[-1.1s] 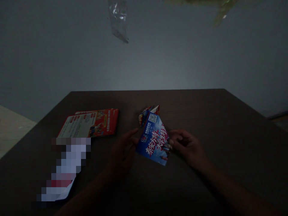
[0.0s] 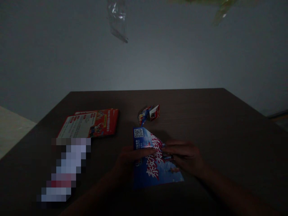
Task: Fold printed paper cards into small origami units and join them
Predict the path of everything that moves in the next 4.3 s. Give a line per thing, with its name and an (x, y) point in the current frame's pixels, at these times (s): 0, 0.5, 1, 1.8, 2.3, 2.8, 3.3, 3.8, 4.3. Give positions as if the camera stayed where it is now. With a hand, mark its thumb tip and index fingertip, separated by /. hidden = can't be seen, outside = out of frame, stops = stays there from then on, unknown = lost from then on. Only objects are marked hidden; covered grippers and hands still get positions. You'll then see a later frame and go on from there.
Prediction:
blue printed paper flyer: (154, 160) (152, 149) (151, 141) (153, 137) (156, 136) (151, 142) stops
left hand: (152, 160)/(153, 153) (152, 162)/(156, 154) (150, 150)/(148, 145) (147, 144)/(146, 147) (142, 141)/(136, 136) (147, 140)/(147, 139) stops
right hand: (170, 154)/(161, 151) (171, 155)/(164, 152) (164, 150)/(166, 149) (165, 147)/(167, 149) (168, 144)/(170, 145) (163, 148)/(166, 148) (163, 147)/(167, 147) (163, 145)/(166, 148) (164, 145)/(168, 146)

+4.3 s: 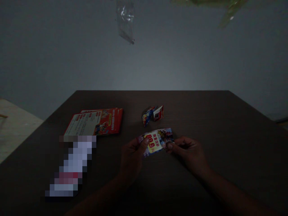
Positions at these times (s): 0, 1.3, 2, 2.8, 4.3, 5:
blue printed paper flyer: (155, 141) (159, 146) (158, 145) (156, 144) (148, 142) (159, 154)
left hand: (151, 138)/(151, 138) (158, 145)/(159, 150) (156, 144)/(157, 149) (155, 143)/(155, 148) (153, 138)/(152, 140) (165, 150)/(163, 151)
right hand: (168, 145)/(172, 146) (169, 142)/(169, 146) (166, 144)/(166, 146) (162, 150)/(162, 142) (158, 158)/(157, 147) (166, 142)/(165, 147)

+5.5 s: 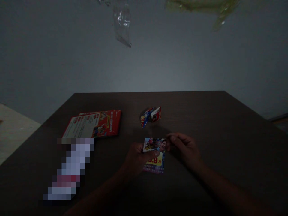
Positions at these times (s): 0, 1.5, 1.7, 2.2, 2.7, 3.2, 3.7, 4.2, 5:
blue printed paper flyer: (154, 155) (158, 149) (159, 149) (159, 148) (158, 147) (157, 144) stops
left hand: (161, 153)/(160, 151) (155, 159)/(159, 159) (154, 162)/(159, 156) (158, 170)/(159, 162) (156, 167)/(157, 161) (156, 157)/(158, 156) (154, 148)/(154, 149) (154, 147)/(154, 148) (153, 145)/(152, 147)
right hand: (171, 138)/(167, 140) (166, 148)/(163, 146) (167, 148)/(161, 143) (166, 150)/(161, 150) (168, 156)/(163, 151) (166, 157)/(162, 151) (165, 159)/(160, 152) (165, 160)/(161, 152) (163, 161)/(160, 152)

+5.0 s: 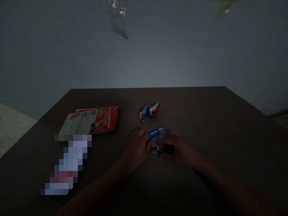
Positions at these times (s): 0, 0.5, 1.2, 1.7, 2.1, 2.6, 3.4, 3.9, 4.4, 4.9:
left hand: (151, 141)/(150, 143) (151, 140)/(151, 142) (150, 140)/(150, 141) (150, 139)/(150, 140) (150, 139)/(150, 140) (150, 139)/(150, 140) (152, 142)/(149, 133) (150, 142)/(146, 133) (140, 141)/(140, 134) (144, 146)/(146, 144)
right hand: (161, 156)/(158, 148) (160, 155)/(158, 149) (160, 156)/(155, 136) (159, 156)/(155, 134) (159, 156)/(154, 133) (159, 156)/(154, 135) (159, 156)/(154, 137) stops

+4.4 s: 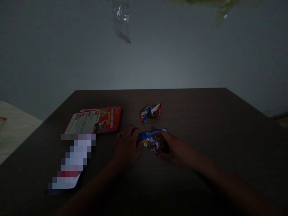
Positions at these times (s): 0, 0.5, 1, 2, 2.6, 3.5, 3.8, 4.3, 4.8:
left hand: (142, 140)/(141, 134) (145, 146)/(147, 144) (149, 146)/(152, 143) (151, 156)/(158, 144) (154, 164)/(161, 150) (158, 153)/(157, 140) (159, 152)/(156, 139) (157, 150)/(157, 141) (158, 153)/(156, 142)
right hand: (160, 156)/(156, 139) (160, 156)/(156, 138) (161, 151)/(158, 135) (161, 150)/(159, 134) (167, 147)/(159, 134) (168, 147)/(158, 132) (168, 147)/(159, 130) (167, 141)/(162, 128) (169, 138)/(165, 128)

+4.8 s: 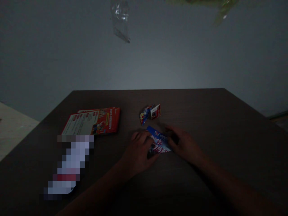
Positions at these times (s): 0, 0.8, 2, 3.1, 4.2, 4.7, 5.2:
left hand: (158, 155)/(156, 143) (154, 151)/(155, 138) (146, 146)/(157, 138) (153, 154)/(156, 135) (153, 153)/(156, 134) (153, 156)/(156, 135) (152, 155)/(156, 135)
right hand: (169, 139)/(164, 129) (166, 142)/(160, 133) (171, 137)/(164, 125) (165, 144)/(162, 129) (163, 144)/(160, 130) (163, 144)/(160, 130) (162, 147)/(159, 131)

